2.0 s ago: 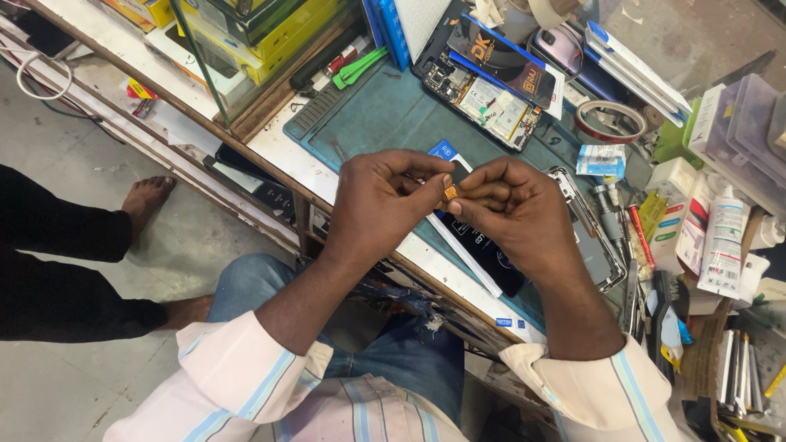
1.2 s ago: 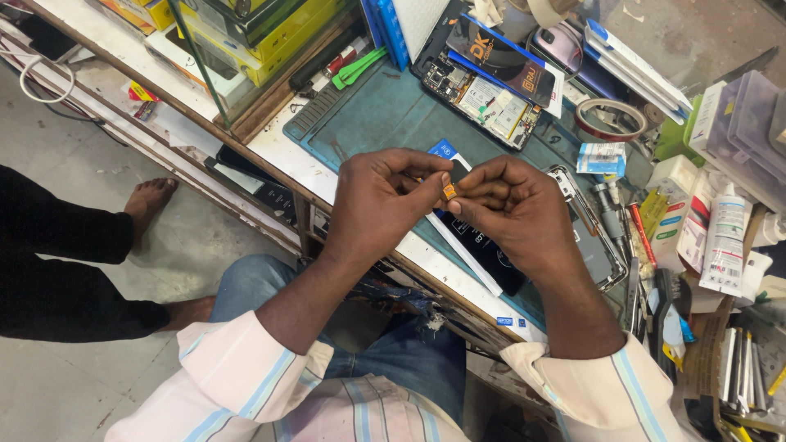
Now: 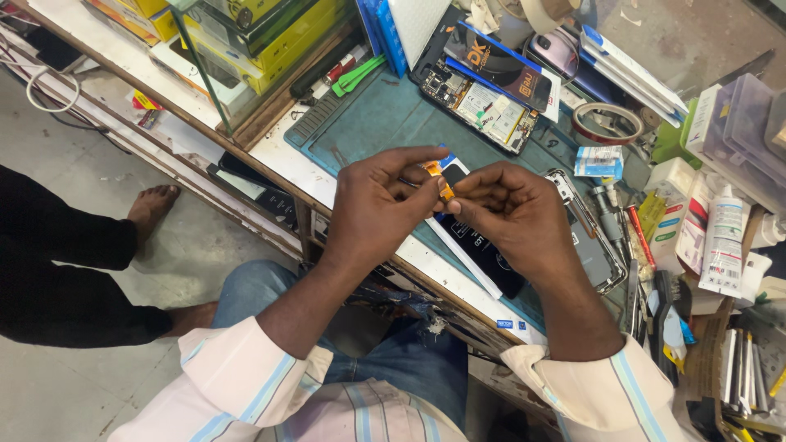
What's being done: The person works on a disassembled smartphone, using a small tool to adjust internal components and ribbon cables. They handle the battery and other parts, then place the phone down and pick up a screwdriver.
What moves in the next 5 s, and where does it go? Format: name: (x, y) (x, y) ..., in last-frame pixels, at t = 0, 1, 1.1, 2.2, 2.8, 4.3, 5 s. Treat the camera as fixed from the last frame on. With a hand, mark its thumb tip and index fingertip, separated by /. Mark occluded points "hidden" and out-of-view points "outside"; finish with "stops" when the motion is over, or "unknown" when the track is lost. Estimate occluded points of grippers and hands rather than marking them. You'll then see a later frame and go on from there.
orange display ribbon cable: (440, 180) (395, 141) (386, 139) (386, 139) hidden hidden hidden
left hand: (440, 183)/(444, 156) (374, 142)/(373, 119) (355, 122)/(354, 108) outside (167, 316)/(173, 255) unknown
right hand: (457, 206)/(461, 188) (477, 178)/(475, 165) (474, 179)/(472, 166) (564, 217)/(570, 203) outside (462, 438)/(460, 427) outside

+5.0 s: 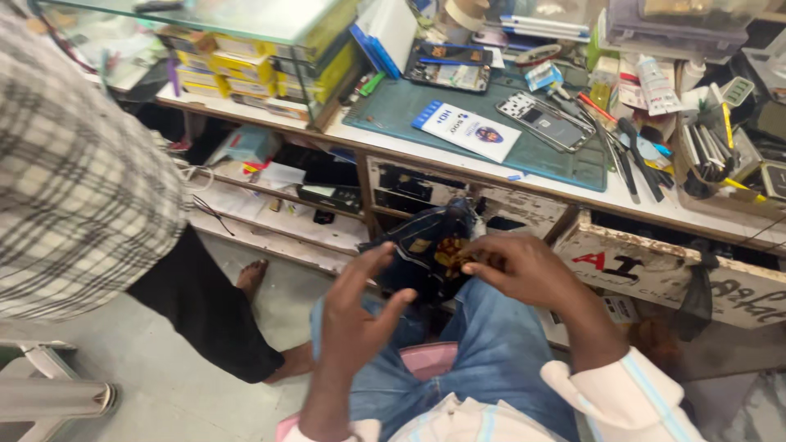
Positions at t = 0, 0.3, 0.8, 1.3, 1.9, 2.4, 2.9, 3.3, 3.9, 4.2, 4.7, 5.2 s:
opened smartphone with white battery and green pull tab: hidden (214, 6) (214, 6) (214, 6) (214, 6) (205, 1) (429, 253) (474, 340) (470, 345) (470, 341) (467, 339) (464, 343)
left hand: (408, 297)/(386, 250) (408, 319)/(394, 277) (423, 327)/(418, 291) (378, 268)/(374, 252) (256, 14)/(208, 5) (232, 20)/(201, 24) (436, 299)/(399, 252) (462, 348)/(452, 328) (455, 328)/(458, 322) stops
right hand: (469, 273)/(468, 255) (476, 286)/(476, 272) (454, 306)/(451, 294) (457, 315)/(455, 312) (450, 342)/(448, 339) (448, 338)/(447, 335) (468, 289)/(457, 282) (477, 332)/(472, 324) (476, 336)/(470, 330) (475, 336)/(470, 327) (469, 340)/(466, 333) (465, 344)/(462, 335)

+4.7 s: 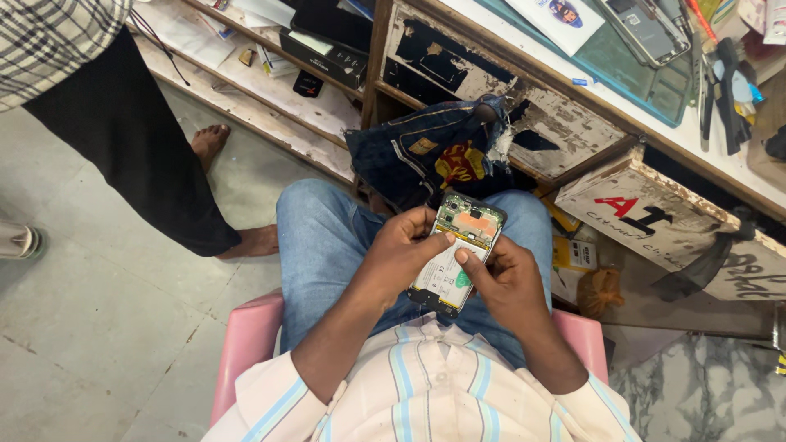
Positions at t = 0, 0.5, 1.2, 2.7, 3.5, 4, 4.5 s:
opened smartphone with white battery and green pull tab: (456, 253) (451, 256) (447, 256) (451, 246) (392, 207) (371, 200) (375, 201)
left hand: (451, 236)/(454, 230) (446, 234)/(453, 227) (439, 233)/(451, 230) (456, 235)/(467, 234) (391, 182)/(408, 170) (356, 168)/(390, 165) (361, 167)/(392, 163)
right hand: (461, 255)/(457, 245) (455, 258)/(452, 248) (448, 261)/(447, 250) (466, 238)/(467, 219) (487, 171)/(487, 144) (480, 124)/(468, 96) (464, 80)/(447, 47)

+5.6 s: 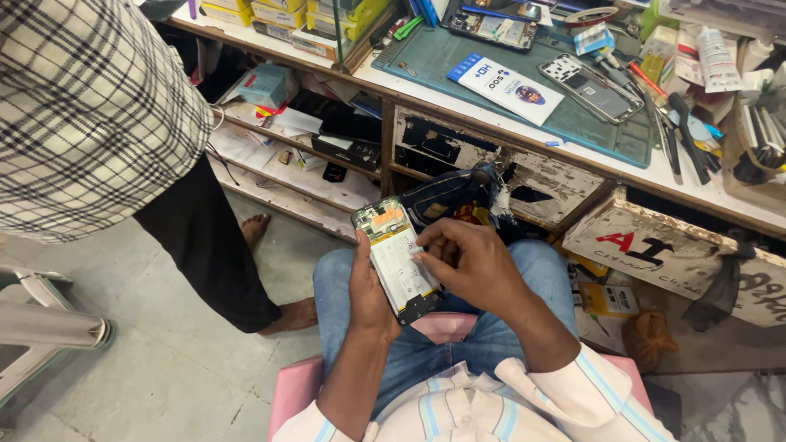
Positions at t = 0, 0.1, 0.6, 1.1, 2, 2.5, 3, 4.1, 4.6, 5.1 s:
opened smartphone with white battery and green pull tab: (397, 260) (396, 261) (395, 259) (404, 261) (402, 258) (402, 259) (398, 258) (401, 253) (412, 241) (400, 260)
left hand: (355, 236)/(400, 221) (357, 235)/(400, 224) (393, 241)/(407, 232) (405, 243)/(418, 225) (395, 240)/(413, 229) (356, 236)/(407, 220) (350, 238)/(402, 223) (368, 241)/(408, 227) (389, 244)/(412, 217) (372, 236)/(420, 237)
right hand: (418, 260)/(423, 245) (420, 259)/(423, 245) (426, 252)/(423, 240) (437, 255)/(435, 241) (435, 259)/(431, 240) (430, 263)/(429, 243) (420, 271)/(420, 244) (402, 312)/(422, 213) (410, 293)/(428, 214) (410, 300)/(430, 213)

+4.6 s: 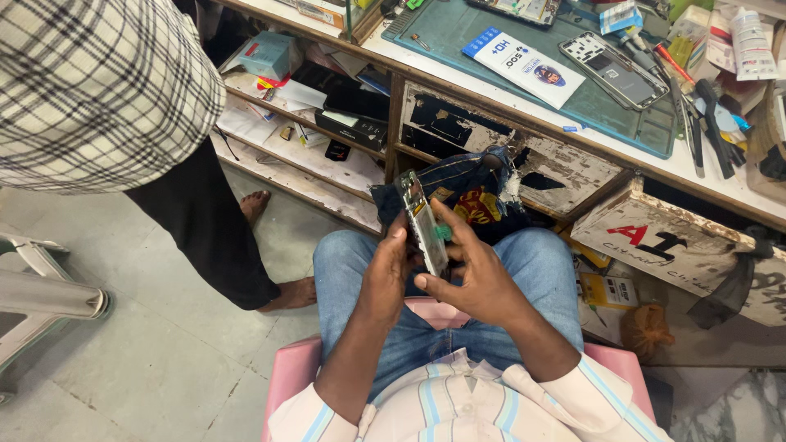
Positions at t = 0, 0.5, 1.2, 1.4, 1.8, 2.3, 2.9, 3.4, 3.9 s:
opened smartphone with white battery and green pull tab: (422, 230) (409, 249) (410, 247) (401, 236) outside hidden hidden hidden hidden
left hand: (396, 231)/(421, 204) (379, 222)/(427, 225) (409, 226)/(424, 216) (388, 221)/(413, 204) (341, 219)/(413, 196) (418, 284)/(437, 285) (443, 336)/(435, 320) stops
right hand: (417, 283)/(439, 202) (417, 291)/(441, 201) (457, 181)/(466, 131) (470, 190)/(478, 148) (494, 239)/(498, 208) (542, 269)/(541, 251) (536, 275)/(539, 266) stops

